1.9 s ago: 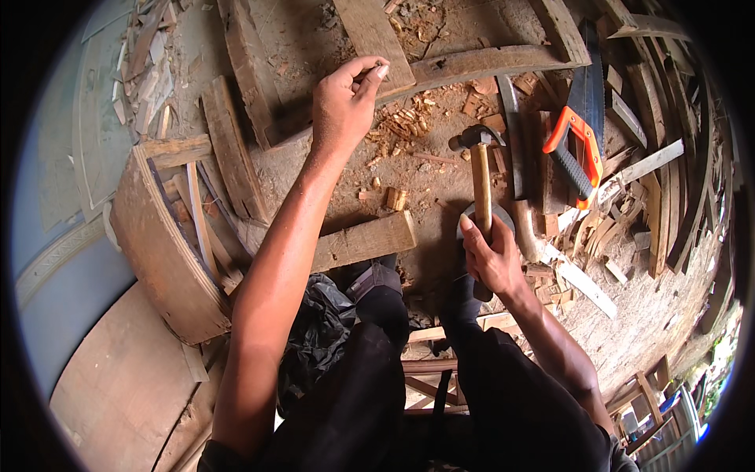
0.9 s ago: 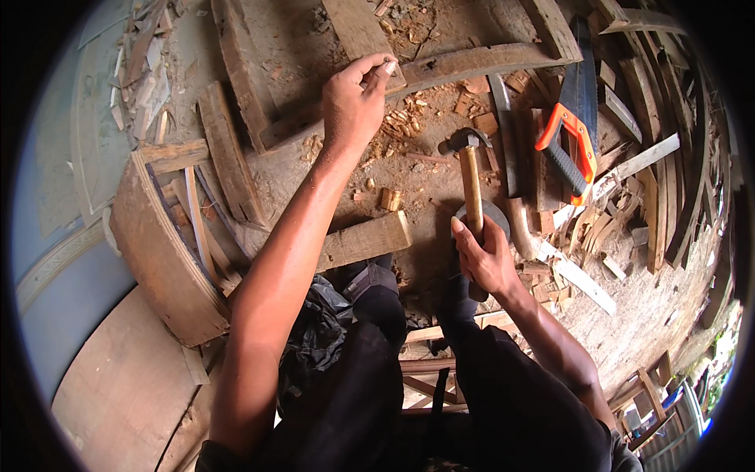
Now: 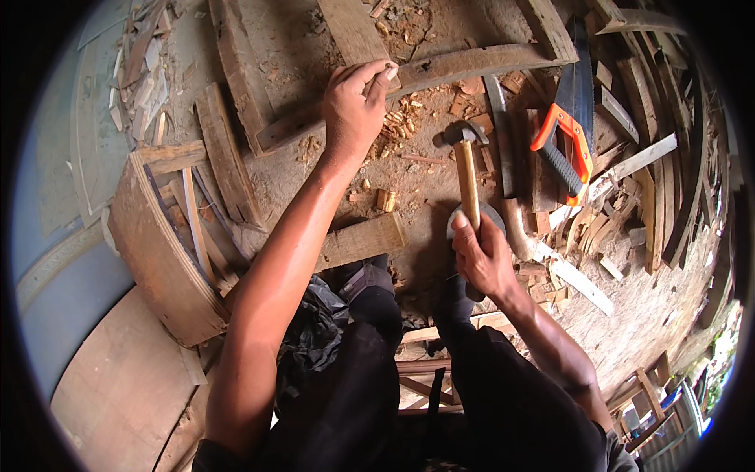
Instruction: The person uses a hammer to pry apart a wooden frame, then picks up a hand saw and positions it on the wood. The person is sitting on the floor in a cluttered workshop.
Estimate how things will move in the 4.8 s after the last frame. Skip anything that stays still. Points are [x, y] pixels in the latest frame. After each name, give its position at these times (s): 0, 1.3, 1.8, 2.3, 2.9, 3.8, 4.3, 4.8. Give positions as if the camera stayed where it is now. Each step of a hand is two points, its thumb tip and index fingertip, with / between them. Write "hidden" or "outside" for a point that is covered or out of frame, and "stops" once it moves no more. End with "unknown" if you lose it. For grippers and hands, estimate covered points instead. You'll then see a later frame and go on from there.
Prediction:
claw hammer with wooden handle: [468, 195] [443, 106] [448, 115] [456, 101] [452, 110] [450, 113] [484, 134] [468, 117]
left hand: [388, 70]/[385, 63] [393, 81]/[390, 72] [398, 82]/[392, 75] [398, 82]/[391, 78] [400, 83]/[394, 78] [370, 80]/[358, 53] [376, 80]/[361, 54] [365, 81]/[352, 55]
right hand: [455, 219]/[457, 231] [444, 153]/[462, 154] [444, 155]/[461, 155] [450, 150]/[467, 145] [448, 156]/[463, 156] [450, 157]/[467, 151] [451, 162]/[462, 151] [452, 152]/[464, 153]

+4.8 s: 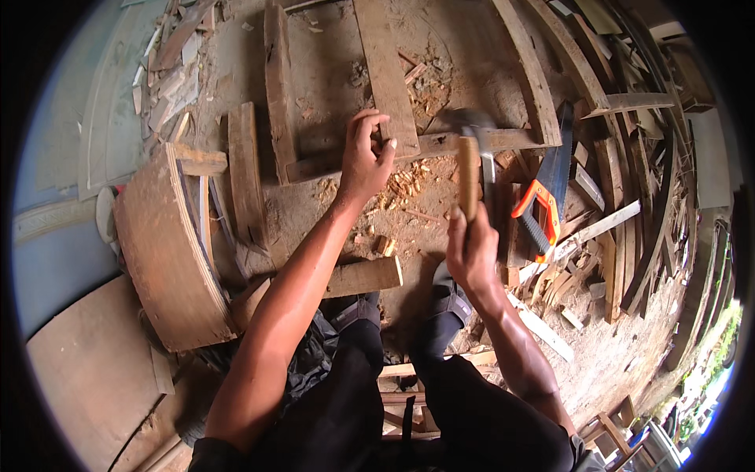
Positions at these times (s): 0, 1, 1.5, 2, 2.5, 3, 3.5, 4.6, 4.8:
claw hammer with wooden handle: [470, 186] [444, 182] [411, 298] [395, 316] [391, 315] [438, 279] [443, 261] [437, 263] [446, 236]
small metal nail: hidden hidden hidden hidden [272, 337] [358, 223] [393, 134] stops
left hand: [390, 139]/[386, 115] [385, 132]/[384, 108] [295, 327]/[293, 321] [298, 322]/[289, 312] [280, 333]/[278, 332] [361, 237]/[358, 223] [397, 139]/[395, 136] stops
right hand: [453, 213]/[462, 215] [442, 214]/[451, 212] [400, 328]/[414, 334] [388, 348]/[399, 344] [385, 349]/[396, 342] [423, 304]/[433, 315] [429, 284]/[434, 301] [423, 286]/[428, 302] [441, 264]/[438, 279]

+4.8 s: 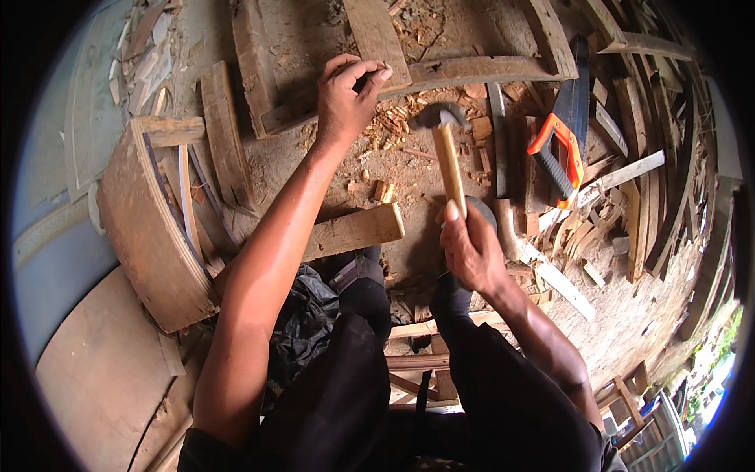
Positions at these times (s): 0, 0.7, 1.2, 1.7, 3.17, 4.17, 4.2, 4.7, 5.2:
claw hammer with wooden handle: [452, 177] [434, 104] [460, 89] [438, 113] [430, 119] [486, 140] [445, 133] [455, 110] [428, 70]
left hand: [389, 72]/[381, 69] [393, 75]/[386, 70] [392, 78]/[388, 70] [395, 81]/[390, 72] [389, 95]/[359, 65] [395, 104]/[360, 80] [395, 104]/[359, 78] [392, 94]/[371, 62] [399, 92]/[366, 62]
right hand: [447, 209]/[446, 228] [437, 139]/[453, 153] [454, 135]/[465, 147] [441, 150]/[456, 157] [441, 154]/[454, 175] [456, 167]/[450, 188] [450, 161]/[447, 186] [465, 144]/[455, 181] [455, 112]/[466, 105]

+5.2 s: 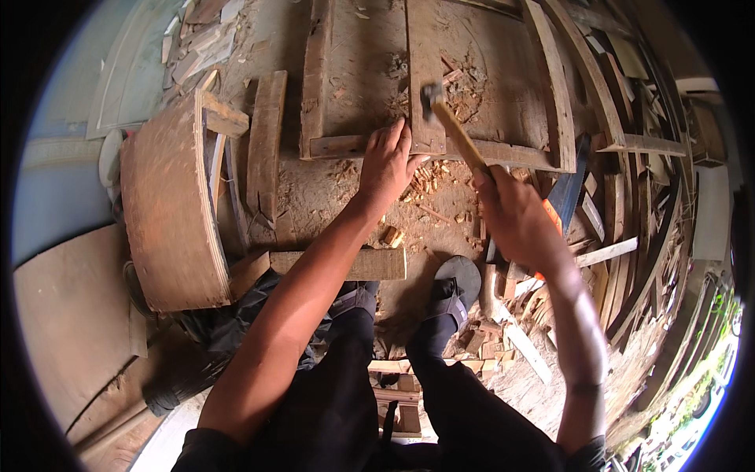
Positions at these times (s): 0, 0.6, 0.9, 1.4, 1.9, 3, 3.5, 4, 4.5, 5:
claw hammer with wooden handle: [467, 151] [483, 142] [460, 181] [473, 197] [496, 203] [454, 182] [492, 200] [460, 195] [456, 185] [455, 238]
left hand: [426, 155]/[407, 121] [424, 156]/[405, 123] [427, 154]/[405, 123] [424, 156]/[404, 125] [420, 160]/[406, 125] [417, 159]/[403, 124] [415, 160]/[401, 125] [416, 159]/[400, 125] [411, 161]/[398, 124] [428, 78]/[401, 93]
right hand: [479, 190]/[486, 185] [493, 190]/[498, 171] [459, 222]/[471, 214] [467, 238]/[477, 236] [470, 226]/[482, 214] [453, 215]/[456, 230] [473, 228]/[469, 237] [459, 224]/[462, 231] [454, 212]/[459, 228] [443, 265]/[437, 278]

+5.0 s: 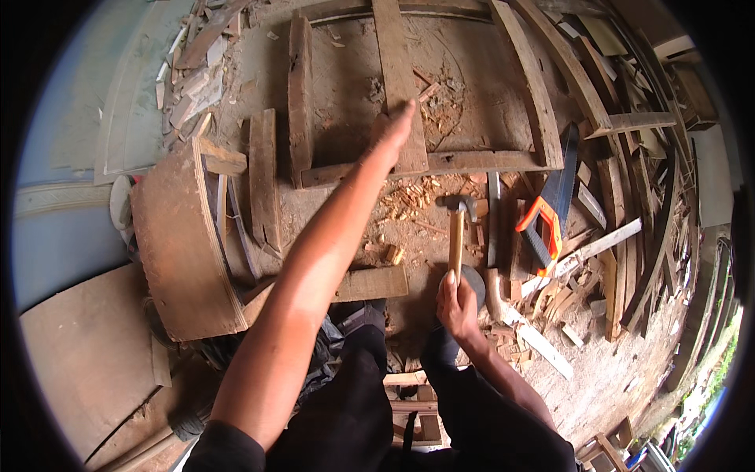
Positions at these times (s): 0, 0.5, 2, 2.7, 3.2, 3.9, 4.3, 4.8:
claw hammer with wooden handle: [457, 248] [458, 253] [472, 296] [534, 356] [535, 367] [535, 373] [498, 345] [489, 338]
wooden frame with centre slat: [399, 83] [402, 78] outside [325, 47] [481, 433] [468, 393] [302, 335] [293, 313]
left hand: [412, 98]/[390, 115] [431, 116]/[402, 139] [330, 29]/outside [336, 118]/[293, 94] unknown
right hand: [447, 275]/[444, 289] [437, 288]/[442, 295] [439, 287]/[440, 296] [490, 310]/[492, 317] [489, 318]/[487, 320] [486, 331]/[488, 330] [477, 317]/[486, 317] [481, 298]/[505, 289]

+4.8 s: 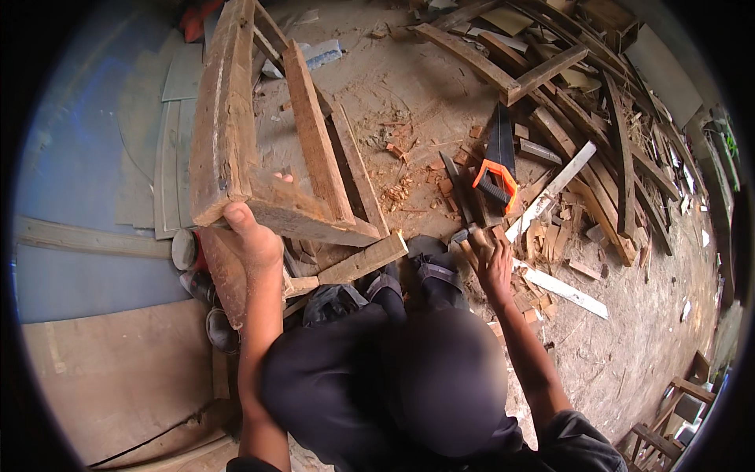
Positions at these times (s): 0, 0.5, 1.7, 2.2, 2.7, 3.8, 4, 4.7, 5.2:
wooden frame with centre slat: [301, 142] [297, 135] [287, 148] [335, 109] [299, 131] [284, 126] [283, 124] [294, 114] [306, 119]
left hand: [224, 210]/[239, 161] [222, 170]/[223, 148] [244, 81]/[243, 98] [294, 42]/[280, 64] [272, 80]/[264, 94] [256, 108]/[254, 106] [265, 106]/[259, 105] [279, 83]/[272, 90] [246, 90]/[261, 101]
right hand: [477, 255]/[493, 241] [481, 252]/[491, 243] [462, 125]/[469, 128] [349, 130]/[362, 147] [318, 138]/[319, 153] [301, 148]/[333, 141] [309, 152]/[337, 126] [316, 145]/[341, 123] [326, 150]/[350, 130]

